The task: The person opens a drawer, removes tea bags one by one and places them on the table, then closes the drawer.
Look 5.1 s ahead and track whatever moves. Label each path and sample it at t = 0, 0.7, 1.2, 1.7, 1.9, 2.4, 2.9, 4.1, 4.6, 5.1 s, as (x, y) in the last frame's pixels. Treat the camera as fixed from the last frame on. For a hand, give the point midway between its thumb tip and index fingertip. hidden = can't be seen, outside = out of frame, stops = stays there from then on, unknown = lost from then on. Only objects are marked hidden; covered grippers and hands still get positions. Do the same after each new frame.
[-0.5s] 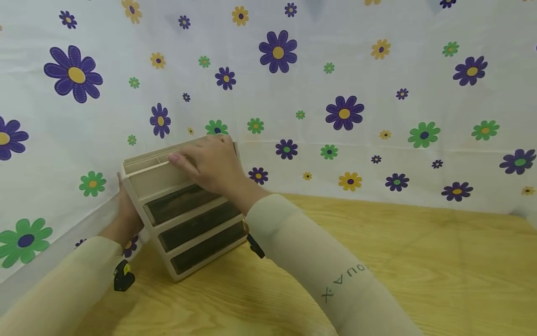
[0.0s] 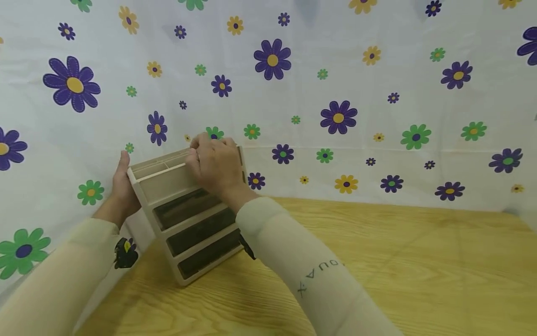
beige three-drawer organizer: (193, 215) (229, 206) (278, 200) (306, 198) (313, 197) (319, 198) (323, 198) (351, 197) (348, 195) (353, 182)
right hand: (193, 155) (233, 153) (292, 147) (326, 142) (334, 142) (344, 140) (345, 126) (358, 163) (381, 155) (382, 130)

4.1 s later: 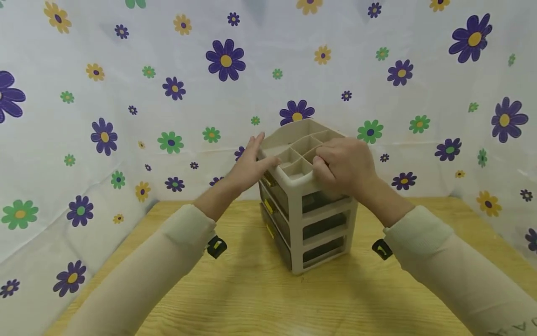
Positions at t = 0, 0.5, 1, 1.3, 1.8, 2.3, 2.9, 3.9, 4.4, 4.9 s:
beige three-drawer organizer: (308, 196) (307, 194) (312, 181) (315, 175) (313, 176) (313, 175) (314, 174) (314, 176) (314, 177) (313, 171)
translucent drawer with yellow handle: (281, 198) (281, 198) (281, 198) (281, 198) (281, 198) (305, 175) (310, 175) (310, 183) (311, 189) (315, 192)
left hand: (261, 145) (260, 152) (266, 154) (269, 151) (270, 150) (265, 154) stops
right hand: (313, 162) (334, 153) (336, 128) (340, 130) (322, 153) (306, 175) (307, 172) (310, 177) (313, 189) (315, 194)

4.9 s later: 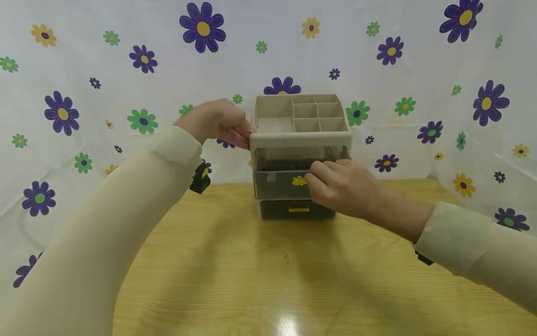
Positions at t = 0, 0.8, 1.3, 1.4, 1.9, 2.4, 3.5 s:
translucent drawer with yellow handle: (303, 180) (307, 194) stops
black tea bag packet: hidden (313, 185) (313, 185) (313, 185) (313, 185) (315, 183) (328, 151)
right hand: (301, 181) (301, 194) (299, 200) (302, 197) (301, 175) (302, 184) (313, 139)

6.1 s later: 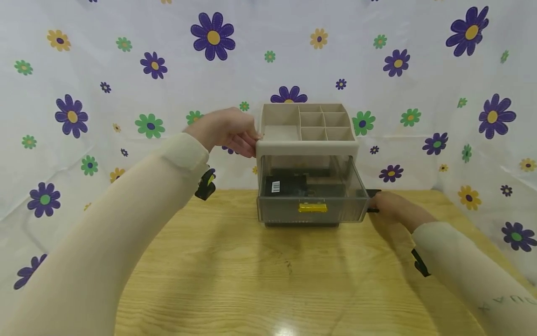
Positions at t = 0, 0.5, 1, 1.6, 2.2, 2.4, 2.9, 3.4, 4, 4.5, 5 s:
black tea bag packet: (286, 185) (286, 185) (286, 185) (286, 185) (286, 185) (286, 185) (285, 187) (283, 187) (293, 175) (315, 145) (359, 124)

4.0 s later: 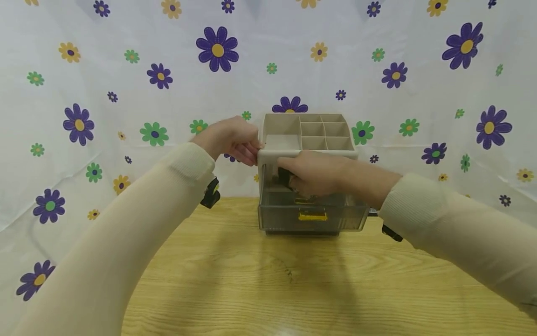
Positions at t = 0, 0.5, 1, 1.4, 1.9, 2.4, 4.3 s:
black tea bag packet: (294, 182) (315, 153) (357, 133) (386, 139) (409, 177) (405, 205) (396, 206)
right hand: (278, 181) (294, 148) (336, 123) (364, 129) (386, 171) (394, 196) (385, 215)

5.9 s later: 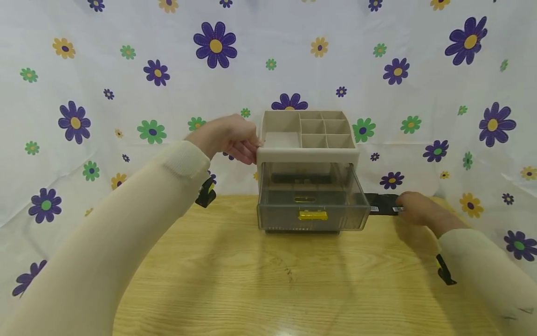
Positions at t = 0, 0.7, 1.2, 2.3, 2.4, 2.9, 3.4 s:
translucent drawer with yellow handle: (313, 211) (313, 211) (313, 211) (312, 210) (313, 210) (311, 199) (310, 191)

